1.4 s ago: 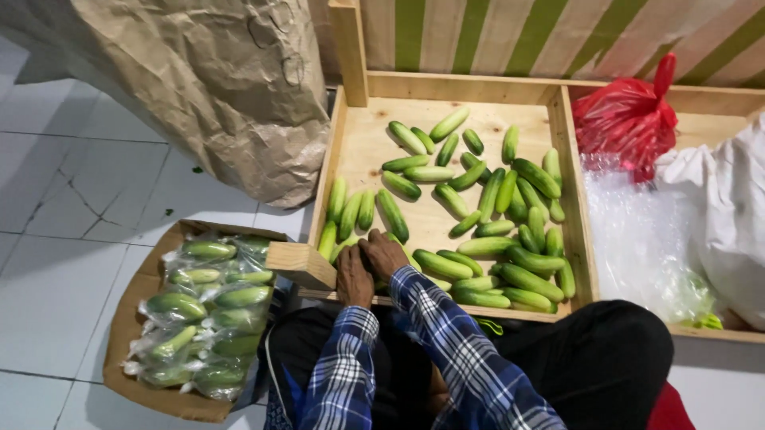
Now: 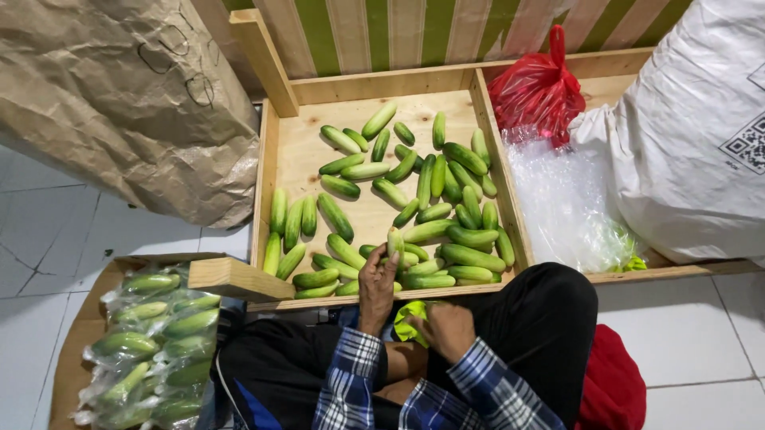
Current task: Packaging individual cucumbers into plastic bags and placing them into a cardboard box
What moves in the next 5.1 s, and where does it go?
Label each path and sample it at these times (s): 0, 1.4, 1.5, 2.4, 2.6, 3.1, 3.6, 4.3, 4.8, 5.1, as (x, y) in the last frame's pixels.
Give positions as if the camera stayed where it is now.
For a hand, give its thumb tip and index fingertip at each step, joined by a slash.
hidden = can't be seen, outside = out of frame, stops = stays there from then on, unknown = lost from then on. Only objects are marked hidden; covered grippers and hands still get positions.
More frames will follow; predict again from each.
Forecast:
green cucumber: (396, 246) (380, 278) (385, 277) (381, 283) (374, 293) (375, 274) (377, 278) (386, 295) (383, 286) (390, 292)
neon yellow-green cloth: (411, 321) (392, 349) (396, 333) (384, 308) (399, 289) (377, 302) (381, 325) (405, 298) (394, 279) (413, 301)
left hand: (397, 255)/(395, 243) (363, 260)/(378, 240) (367, 268)/(384, 247) (373, 269)/(381, 253) (360, 265)/(371, 241) (359, 255)/(391, 247) (367, 259)/(367, 243) (378, 262)/(388, 243) (370, 255)/(379, 238) (381, 254)/(396, 241)
right hand: (405, 321)/(433, 321) (401, 355)/(398, 342) (410, 343)/(396, 318) (410, 321)/(389, 305) (408, 287)/(396, 268) (395, 321)/(379, 299) (397, 339)/(378, 323) (412, 279)/(398, 260) (411, 288)/(395, 272) (418, 274)/(404, 258)

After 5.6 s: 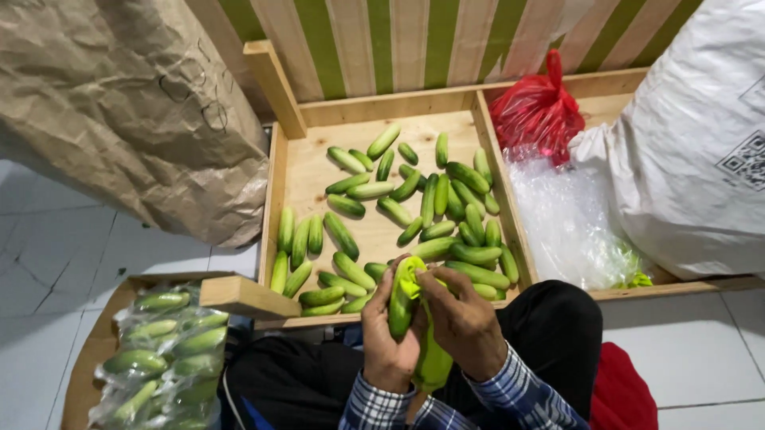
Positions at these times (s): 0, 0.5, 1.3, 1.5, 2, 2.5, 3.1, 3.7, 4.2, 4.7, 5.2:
green cucumber: (400, 305) (394, 302) (366, 291) (368, 292) (366, 299) (367, 301) (368, 302) (401, 292) (381, 281) (385, 288) (442, 260)
neon yellow-green cloth: (426, 320) (416, 307) (405, 336) (414, 339) stops
small clear plastic bag: hidden hidden hidden hidden hidden hidden (579, 221) (517, 192) (390, 239) (382, 244) (393, 274)
left hand: (388, 271)/(405, 255) (382, 275)/(394, 266) (353, 275)/(368, 256) (356, 275)/(371, 257) (356, 282)/(371, 264) (357, 284)/(372, 267) (358, 286)/(374, 268) (394, 272)/(410, 261) (371, 261)/(393, 253) (376, 275)/(387, 254) (368, 266)/(384, 276)
right hand: (431, 294)/(420, 272) (426, 291)/(413, 272) (412, 345)/(409, 329) (450, 307)/(445, 295) (561, 237)/(552, 225) (568, 239)/(562, 217) (584, 231)/(597, 209) (515, 208)/(520, 198) (418, 275)/(408, 258) (382, 287)/(388, 273) (435, 261)/(436, 240)

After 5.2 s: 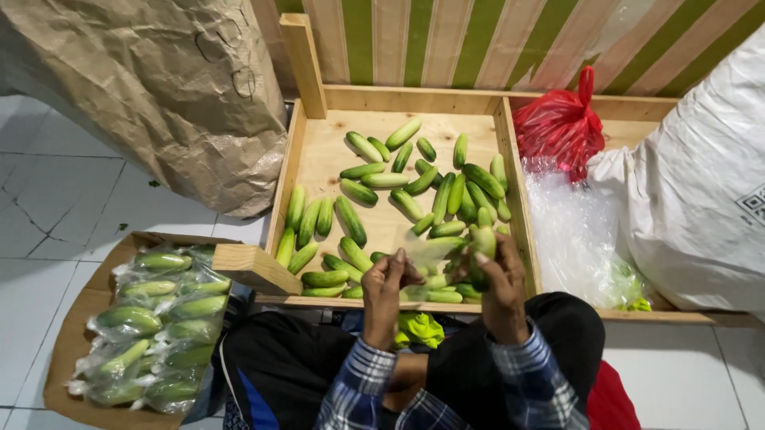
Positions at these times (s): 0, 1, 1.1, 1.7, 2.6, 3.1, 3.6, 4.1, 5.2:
green cucumber: (482, 254) (467, 255) (477, 252) (467, 254) (448, 266) (441, 265) (436, 277) (430, 279) (454, 285)
small clear plastic bag: (424, 263) (418, 228) (428, 256) (425, 261) (438, 273) (427, 266) (433, 267) (429, 272) (455, 276)
left hand: (401, 251)/(414, 264) (426, 256)/(426, 258) (413, 253)/(417, 254) (418, 259)/(417, 254) (426, 251)/(426, 250) (419, 243)/(422, 247) (413, 243)/(415, 249) (434, 280)/(415, 229) (447, 279)/(430, 233)
right hand: (475, 254)/(477, 234) (427, 264)/(437, 245) (441, 264)/(450, 246) (444, 267)/(458, 228) (461, 281)/(449, 260) (449, 278)/(449, 261) (457, 273)/(450, 269) (469, 267)/(462, 271) (478, 250)/(476, 237)

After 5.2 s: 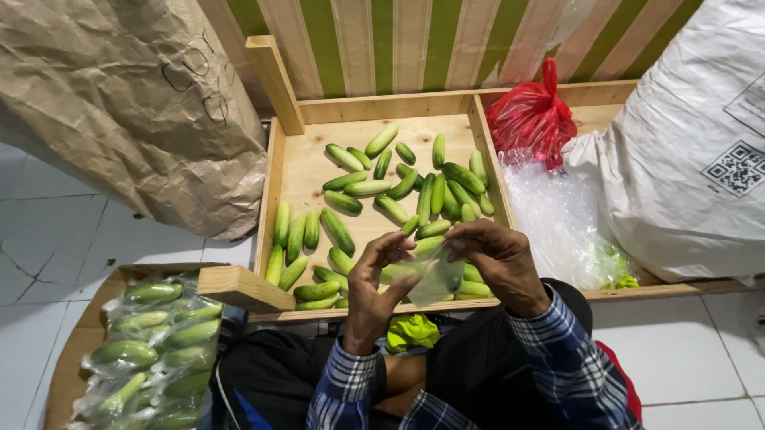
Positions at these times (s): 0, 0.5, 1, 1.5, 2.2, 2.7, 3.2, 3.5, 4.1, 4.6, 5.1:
green cucumber: (430, 282) (415, 279) (425, 289) (416, 284) (420, 281) (426, 278) (421, 284) (427, 297) (429, 283) (429, 282) (438, 276)
small clear plastic bag: (430, 274) (419, 270) (427, 283) (417, 275) (419, 274) (425, 270) (421, 277) (423, 290) (429, 273) (429, 272) (438, 265)
left hand: (421, 277)/(403, 234) (420, 260)/(420, 257) (421, 268)/(423, 264) (432, 280)/(410, 241) (427, 262)/(421, 260) (423, 248)/(415, 251) (433, 264)/(422, 258) (433, 263)/(424, 256) (432, 253)/(425, 252) (438, 260)/(430, 255) (433, 262)/(432, 255)
right hand: (451, 246)/(447, 233) (483, 245)/(474, 207) (460, 276)/(450, 220) (441, 256)/(440, 250) (434, 258)/(434, 249) (431, 256)/(433, 253) (432, 262)/(439, 231) (435, 266)/(436, 252) (438, 260)/(443, 257) (432, 263)/(434, 253) (452, 254)/(451, 253)

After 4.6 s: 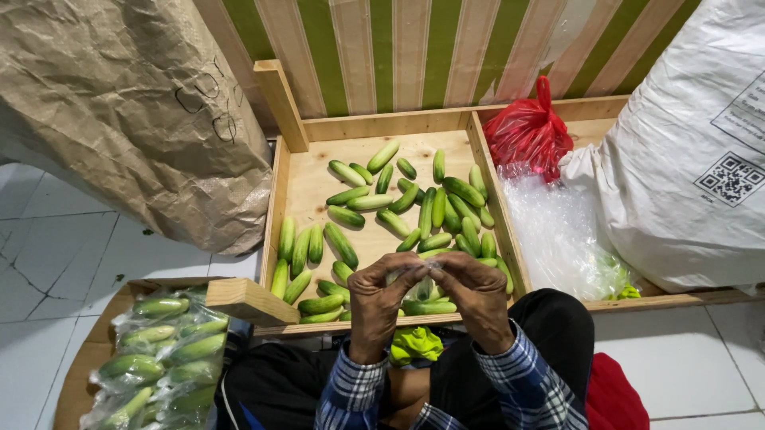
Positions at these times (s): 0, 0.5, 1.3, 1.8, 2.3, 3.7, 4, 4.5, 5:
green cucumber: (423, 290) (432, 285) (424, 302) (423, 298) (426, 317) (405, 304) (408, 308) (386, 279) (413, 295)
small clear plastic bag: (423, 281) (432, 274) (424, 294) (424, 289) (425, 306) (405, 279) (409, 291) (386, 274) (402, 282)
left hand: (431, 269)/(424, 264) (427, 271)/(425, 264) (421, 280)/(418, 262) (421, 273)/(420, 268) (427, 281)/(418, 270) (396, 263)/(402, 275) (402, 262)/(406, 275) (365, 261)/(376, 259) (391, 273)/(413, 267)
right hand: (427, 272)/(428, 263) (445, 263)/(444, 263) (436, 275)/(439, 270) (432, 273)/(435, 268) (428, 293)/(427, 259) (412, 268)/(408, 242) (406, 265)/(401, 247) (403, 257)/(402, 247) (423, 300)/(421, 292)

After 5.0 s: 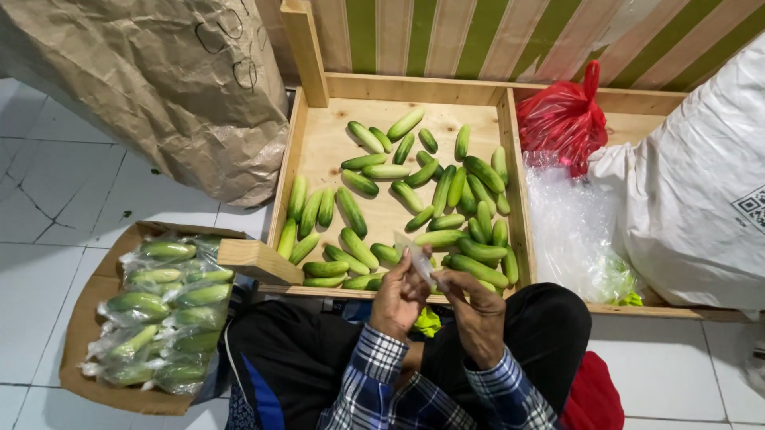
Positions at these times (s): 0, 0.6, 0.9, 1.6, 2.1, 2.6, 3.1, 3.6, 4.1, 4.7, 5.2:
green cucumber: (428, 277) (407, 242) (417, 292) (424, 300) (414, 296) (418, 293) (421, 289) (415, 291) (398, 298) (378, 304) (292, 321)
small clear plastic bag: (418, 263) (408, 249) (417, 286) (418, 289) (411, 282) (415, 272) (420, 281) (415, 278) (396, 283) (376, 289) (304, 299)
left hand: (408, 251)/(430, 248) (400, 272)/(408, 273) (406, 270)/(411, 263) (409, 278)/(407, 276) (402, 274)/(402, 271) (407, 273)/(411, 260) (409, 273)/(405, 269) (410, 273)/(410, 269) (378, 274)/(384, 269) (357, 284)/(361, 279) (278, 310)/(278, 308)
right hand: (439, 286)/(438, 277) (422, 294)/(423, 287) (420, 269)/(416, 269) (412, 264)/(414, 263) (409, 284)/(408, 264) (421, 273)/(416, 264) (427, 281)/(419, 276) (416, 277)/(406, 266) (394, 288)/(405, 262) (376, 290)/(374, 271) (320, 305)/(314, 276)

